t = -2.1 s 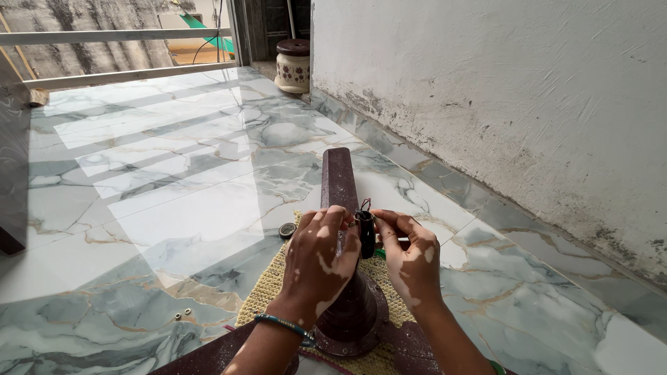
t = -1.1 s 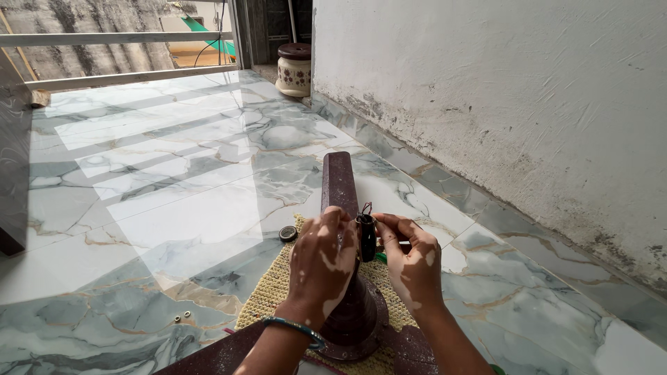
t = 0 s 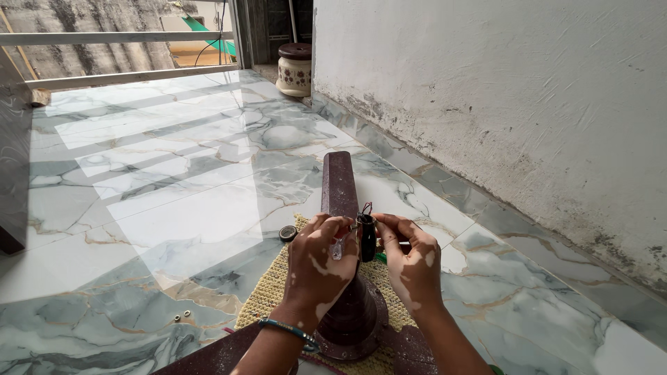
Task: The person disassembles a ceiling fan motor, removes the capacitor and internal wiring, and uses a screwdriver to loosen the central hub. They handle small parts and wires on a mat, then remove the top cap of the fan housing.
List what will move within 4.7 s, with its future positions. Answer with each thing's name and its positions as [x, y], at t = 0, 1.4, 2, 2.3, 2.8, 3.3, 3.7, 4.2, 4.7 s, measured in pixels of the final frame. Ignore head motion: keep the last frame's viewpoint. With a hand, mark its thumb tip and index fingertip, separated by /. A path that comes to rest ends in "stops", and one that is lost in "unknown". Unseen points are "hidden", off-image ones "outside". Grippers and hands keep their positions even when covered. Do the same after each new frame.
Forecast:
small steel nut: [352, 224] [351, 224] hidden hidden hidden [180, 317] stops
left hand: [354, 236]/[350, 224] [345, 233]/[348, 226] [298, 247]/[300, 241] [237, 276]/[237, 268] [170, 327]/[168, 326] [156, 333]/[157, 333] [158, 323]/[163, 322] [174, 308]/[178, 306] [206, 265]/[214, 261]
right hand: [383, 226]/[375, 216] [381, 225]/[375, 217] [373, 244]/[370, 240] [299, 291]/[290, 291] [243, 328]/[232, 329] [235, 332]/[227, 332] [233, 334]/[227, 333] [245, 321]/[234, 327] [290, 282]/[275, 283]

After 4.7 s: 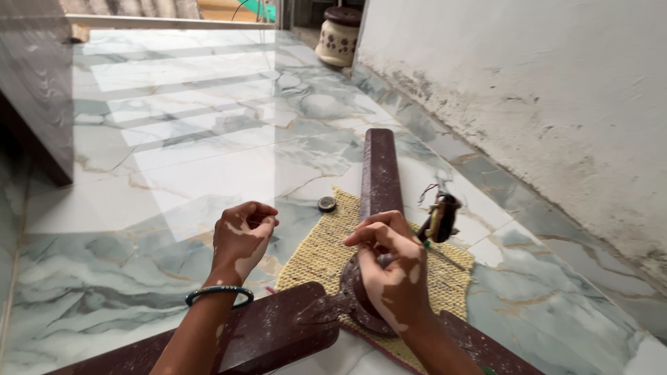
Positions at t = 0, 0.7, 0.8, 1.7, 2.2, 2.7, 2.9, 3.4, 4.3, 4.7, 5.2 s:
metal shackle bracket with black rubber roller: [441, 221] [441, 221] [441, 221] [439, 220] [431, 217] [428, 217] [428, 217] [431, 217] [422, 228] [413, 230] [331, 234]
steel bolt: hidden hidden hidden [445, 215] [444, 211] [446, 211] [446, 210] [450, 213] [465, 220] [433, 232] [368, 229]
left hand: [268, 219]/[275, 216] [423, 236]/[423, 206] [426, 240]/[424, 204] [454, 241]/[427, 189] [446, 227]/[427, 190] [442, 226]/[426, 196] [441, 228]/[426, 197] [446, 226]/[437, 195] [435, 233]/[424, 210] [422, 241]/[411, 226] [335, 238]/[329, 224]
right hand: [364, 245]/[352, 245] [469, 220]/[469, 199] [465, 221]/[466, 196] [467, 222]/[461, 203] [461, 213]/[459, 205] [461, 219]/[464, 206] [463, 217]/[464, 207] [461, 220]/[463, 211] [485, 235]/[489, 228] [454, 244]/[458, 237] [385, 240]/[388, 235]

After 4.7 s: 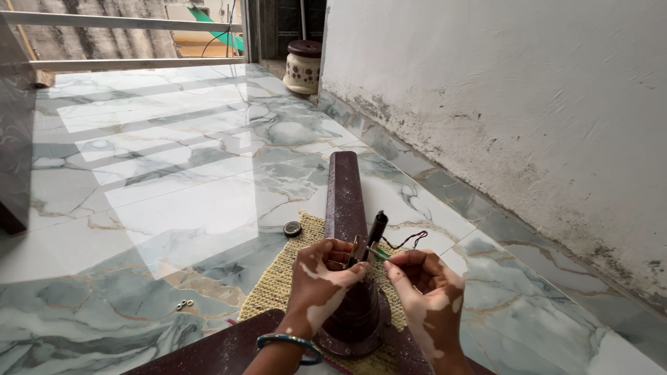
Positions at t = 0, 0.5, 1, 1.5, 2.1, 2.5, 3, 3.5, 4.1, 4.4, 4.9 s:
metal shackle bracket with black rubber roller: [355, 256] [277, 268] [198, 283] [179, 303] [169, 305] [152, 309] [165, 298] stops
steel bolt: [379, 255] [317, 258] [238, 275] [228, 295] [217, 304] [206, 290] stops
left hand: [364, 266]/[354, 252] [278, 272]/[274, 258] [200, 278]/[196, 279] [176, 298]/[176, 297] [167, 301]/[162, 299] [149, 306]/[144, 306] [148, 310]/[140, 307] [150, 297]/[155, 288] [225, 291]/[232, 285] [262, 301]/[267, 292] [341, 344]/[330, 296]
right hand: [391, 267]/[395, 259] [324, 270]/[328, 264] [236, 283]/[239, 278] [225, 298]/[228, 295] [214, 303]/[217, 303] [205, 299]/[205, 287] [207, 292]/[204, 290] [236, 288]/[229, 283] [326, 300]/[319, 292] [377, 301]/[373, 291] [360, 323]/[381, 280]

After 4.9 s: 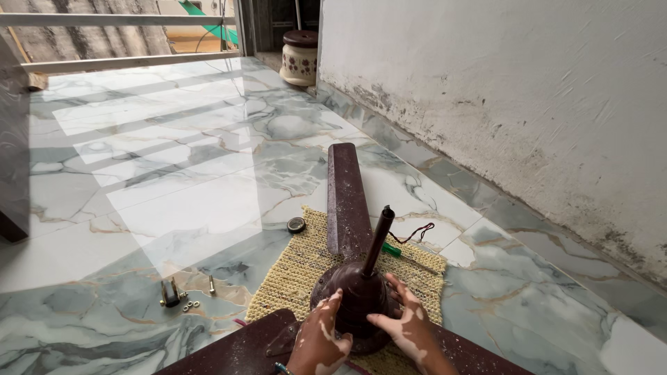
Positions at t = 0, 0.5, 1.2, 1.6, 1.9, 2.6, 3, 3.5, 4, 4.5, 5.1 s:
twisted red and black wires: [413, 233] [413, 233] [403, 287] [408, 286] [408, 285] [390, 285] [384, 286] [389, 218] [389, 218] [387, 215] [389, 212]
left hand: [348, 338]/[335, 290] [353, 341]/[333, 281] [350, 324]/[339, 287] [352, 303]/[353, 299] [349, 294]/[351, 290] [371, 240]/[369, 229] [366, 239]/[366, 229] [368, 239]/[365, 233] [372, 239]/[367, 241] [363, 235]/[361, 231] [368, 238]/[370, 232]
right hand: [367, 317]/[387, 272] [366, 327]/[391, 289] [393, 322]/[398, 306] [417, 294]/[415, 281] [421, 292]/[418, 289] [379, 249]/[382, 230] [374, 247]/[376, 234] stops

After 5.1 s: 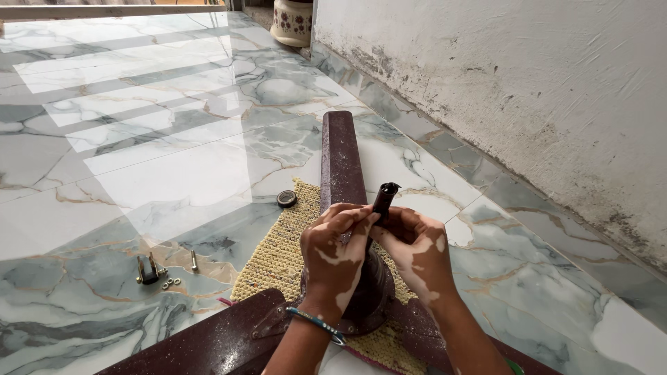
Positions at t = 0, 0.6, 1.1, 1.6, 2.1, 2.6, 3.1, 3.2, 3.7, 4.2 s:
twisted red and black wires: [396, 187] [396, 210] [395, 230] [408, 256] [398, 226] [400, 238] [406, 201] [407, 201] [380, 259] [375, 271]
strip of black electrical tape: [379, 211] [374, 213] [370, 199] [375, 186] [391, 183] [405, 197] [409, 203] [410, 204] [410, 205] [411, 212]
left hand: [370, 216]/[372, 209] [364, 213]/[365, 211] [364, 196]/[367, 197] [370, 182]/[366, 178] [386, 185]/[365, 162] [380, 182]/[362, 154] [390, 225]/[389, 215] [388, 224]/[387, 214] [376, 227]/[379, 212] [376, 224]/[378, 209]
right hand: [372, 228]/[374, 215] [367, 231]/[368, 217] [365, 234]/[366, 215] [393, 206]/[381, 212] [402, 194]/[389, 189] [416, 198]/[399, 198] [417, 214]/[415, 211] [416, 215]/[416, 211] [406, 215]/[437, 207] [403, 218]/[441, 212]

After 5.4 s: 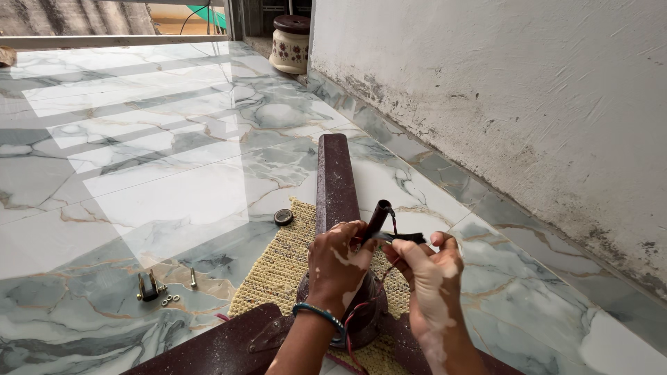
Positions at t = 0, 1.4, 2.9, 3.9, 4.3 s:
twisted red and black wires: [370, 297] [351, 170] [343, 186] [337, 234] [343, 259]
strip of black electrical tape: [404, 237] [385, 221] [381, 223] [379, 216] [377, 211]
left hand: [372, 241]/[368, 228] [352, 213]/[346, 205] [349, 220]/[346, 221] [340, 243]/[343, 239] [350, 245]/[349, 254]
right hand: [399, 243]/[432, 230] [397, 238]/[397, 218] [374, 232]/[394, 217] [386, 218]/[386, 213] [383, 200]/[384, 197]

